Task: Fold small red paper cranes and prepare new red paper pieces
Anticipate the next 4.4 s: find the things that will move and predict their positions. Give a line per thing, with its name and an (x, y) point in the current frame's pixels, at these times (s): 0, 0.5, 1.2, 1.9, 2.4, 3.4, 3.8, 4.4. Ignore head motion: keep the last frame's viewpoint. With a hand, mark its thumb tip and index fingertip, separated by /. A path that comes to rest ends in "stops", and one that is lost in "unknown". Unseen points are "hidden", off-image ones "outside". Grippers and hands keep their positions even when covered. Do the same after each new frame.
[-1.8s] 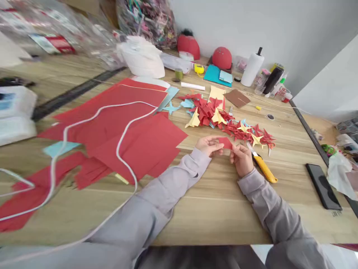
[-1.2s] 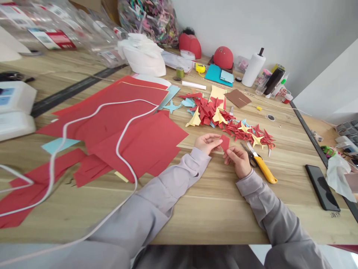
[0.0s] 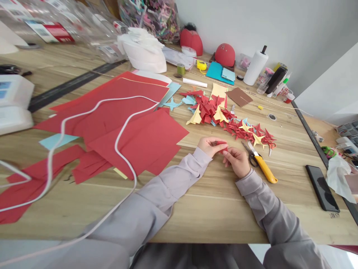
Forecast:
small red folded paper: (222, 144) (221, 145) (227, 144) (226, 141) (229, 145) (228, 151) stops
right hand: (223, 151)/(222, 156) (223, 152)/(224, 159) (227, 148)/(228, 155) (228, 147)/(227, 153) (237, 142)/(232, 151) (233, 146)/(232, 147) (230, 148)/(231, 147) (234, 145)/(229, 147)

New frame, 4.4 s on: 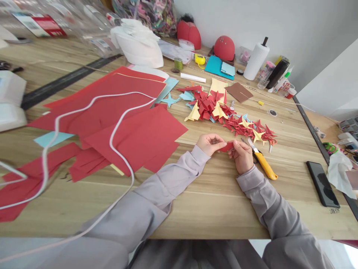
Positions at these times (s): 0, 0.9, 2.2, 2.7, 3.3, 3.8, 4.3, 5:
small red folded paper: (227, 147) (227, 147) (225, 147) (225, 147) (225, 142) (224, 138) stops
left hand: (229, 144)/(223, 144) (233, 155)/(231, 140) (228, 145)/(228, 145) (227, 145)/(227, 146) (226, 137)/(225, 136) (224, 137)/(221, 131) (225, 143)/(225, 133) (225, 143)/(224, 134)
right hand: (234, 141)/(229, 143) (233, 140)/(232, 144) (230, 144)/(230, 147) (228, 145)/(228, 147) (233, 141)/(232, 146) (227, 145)/(225, 144) (230, 142)/(228, 140) (231, 142)/(228, 141)

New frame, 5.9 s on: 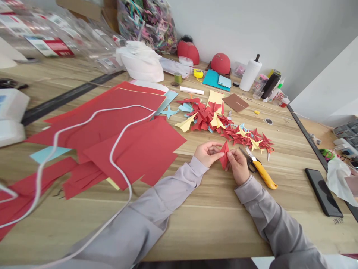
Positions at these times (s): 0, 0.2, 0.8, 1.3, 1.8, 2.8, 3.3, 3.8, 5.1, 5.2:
small red folded paper: (224, 155) (223, 155) (230, 152) (227, 152) (224, 152) (224, 155) (220, 160) (220, 161) (224, 156) (224, 156)
right hand: (228, 152)/(228, 157) (227, 153)/(227, 158) (234, 149)/(232, 154) (232, 151)/(230, 155) (226, 154)/(231, 147) (224, 155)/(225, 158) (221, 159)/(222, 161) (219, 160)/(219, 162) (224, 156)/(225, 160) (224, 156)/(226, 159)

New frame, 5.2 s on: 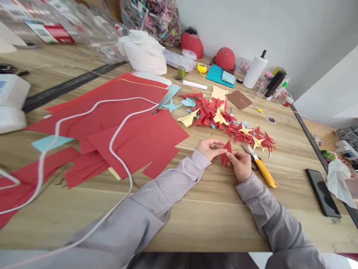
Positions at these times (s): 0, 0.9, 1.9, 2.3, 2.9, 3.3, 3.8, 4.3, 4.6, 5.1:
small red folded paper: (226, 153) (227, 153) (226, 153) (222, 150) (223, 150) (221, 147) (224, 151) (222, 149) (221, 150) (219, 150)
left hand: (228, 151)/(224, 145) (229, 152)/(224, 147) (230, 152)/(226, 146) (226, 146)/(220, 143) (227, 149)/(221, 145) (225, 145)/(218, 143) (230, 151)/(223, 145) (222, 139)/(217, 142) (223, 140)/(217, 141) (219, 137)/(216, 142)
right hand: (227, 152)/(228, 156) (227, 152)/(230, 157) (234, 149)/(231, 158) (227, 157)/(224, 153) (226, 156)/(225, 155) (225, 157)/(228, 152) (228, 151)/(226, 157) (227, 154)/(227, 148) (225, 156)/(227, 149) (224, 155)/(226, 150)

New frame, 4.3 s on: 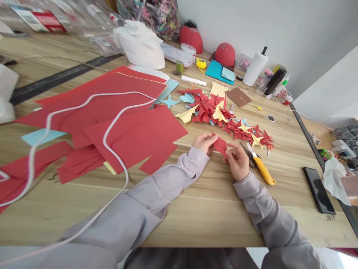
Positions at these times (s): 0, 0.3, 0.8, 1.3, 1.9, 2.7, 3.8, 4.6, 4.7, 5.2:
small red folded paper: (220, 146) (219, 147) (217, 147) (217, 147) (220, 154) (221, 153) (222, 152) (223, 151) (222, 149) (221, 146)
left hand: (221, 136)/(216, 139) (222, 137)/(216, 138) (218, 134)/(215, 139) (217, 131)/(214, 141) (229, 149)/(223, 147) (223, 138)/(223, 143) (229, 153)/(224, 146) (228, 146)/(225, 144) stops
right hand: (226, 151)/(226, 145) (224, 153)/(225, 147) (223, 152)/(224, 147) (222, 153)/(223, 148) (224, 152)/(223, 154) (225, 151)/(224, 154) (221, 154)/(224, 155) (227, 149)/(226, 151) (230, 148)/(229, 146) (228, 153)/(222, 150)

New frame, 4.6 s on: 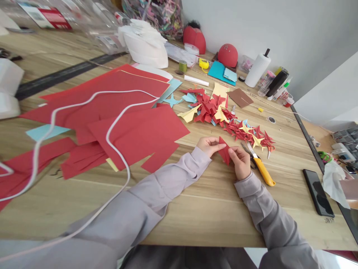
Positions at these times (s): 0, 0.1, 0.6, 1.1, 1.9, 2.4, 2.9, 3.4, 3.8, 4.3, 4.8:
right hand: (228, 149)/(227, 151) (231, 148)/(230, 146) (229, 153)/(224, 150) (229, 150)/(230, 150) (232, 147)/(234, 148) (229, 148)/(229, 154) stops

